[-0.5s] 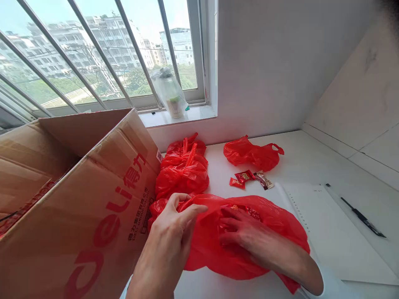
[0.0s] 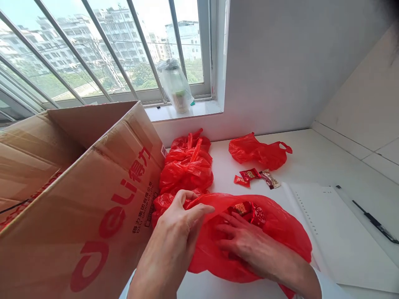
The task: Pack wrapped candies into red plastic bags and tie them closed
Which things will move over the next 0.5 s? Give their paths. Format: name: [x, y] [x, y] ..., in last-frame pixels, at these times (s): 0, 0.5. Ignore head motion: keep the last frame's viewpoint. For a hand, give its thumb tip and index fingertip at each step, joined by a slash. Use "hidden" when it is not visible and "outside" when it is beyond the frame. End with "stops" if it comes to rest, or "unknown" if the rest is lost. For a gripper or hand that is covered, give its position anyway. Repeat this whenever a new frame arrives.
right hand: [233, 249]/[229, 262] [235, 245]/[222, 250]

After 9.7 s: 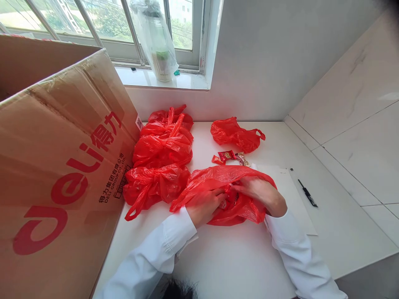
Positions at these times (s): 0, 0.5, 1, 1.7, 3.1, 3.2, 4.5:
red plastic bag of candies: [226, 195] [224, 196] [227, 194] [224, 198] [225, 180] [222, 181] [216, 176]
bunch of red wrapped candies: [228, 197] [225, 193] [222, 193] [216, 187] hidden [217, 187] [209, 177]

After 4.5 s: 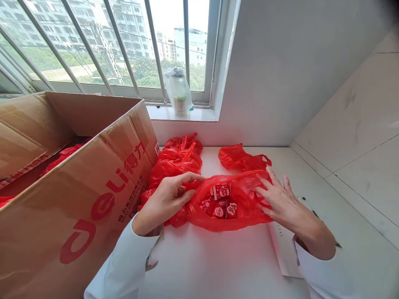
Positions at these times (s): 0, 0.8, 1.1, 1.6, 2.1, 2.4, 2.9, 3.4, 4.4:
red plastic bag of candies: [226, 201] [228, 196] [239, 194] [238, 210] [230, 211] [225, 210] [224, 222] [218, 220] [216, 225]
bunch of red wrapped candies: [219, 202] [220, 197] [227, 195] hidden hidden hidden hidden hidden hidden
left hand: [200, 191]/[207, 182] [185, 184]/[180, 193] [201, 215]/[201, 164] [256, 240]/[252, 192] [234, 185]/[232, 203] [223, 176]/[227, 188] [210, 202]/[213, 220] [209, 195]/[212, 200] unknown
right hand: [268, 200]/[255, 196] [295, 174]/[292, 156] [300, 184]/[305, 171] [249, 217]/[242, 207] [237, 198]/[232, 189] [244, 183]/[247, 186] [228, 182]/[213, 184] [221, 181]/[213, 182] [235, 199]/[224, 189]

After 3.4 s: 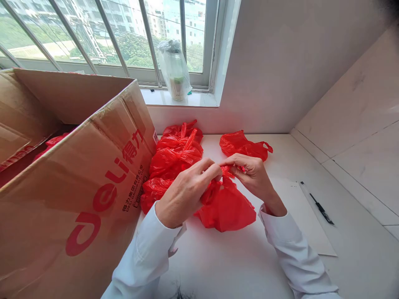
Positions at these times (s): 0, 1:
right hand: [227, 168]/[218, 169] [239, 185]/[228, 176]

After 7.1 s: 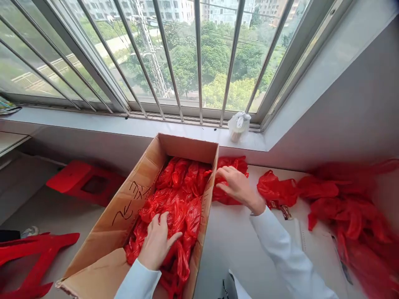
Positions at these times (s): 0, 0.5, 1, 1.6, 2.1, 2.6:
knotted red plastic bag: [228, 191] [250, 182] [155, 236] [162, 224] hidden hidden
knotted red plastic bag: [236, 169] [236, 169] [236, 169] [229, 184] [186, 172] [188, 186]
left hand: [177, 227]/[170, 213] [190, 240]/[188, 221] [195, 251]/[192, 242] [172, 242]/[172, 218] [177, 242]/[178, 225] unknown
right hand: [217, 185]/[214, 180] [246, 175]/[243, 176] [144, 256]/[145, 247] [231, 178]/[233, 175] [191, 164]/[183, 165] [198, 174]/[196, 168]

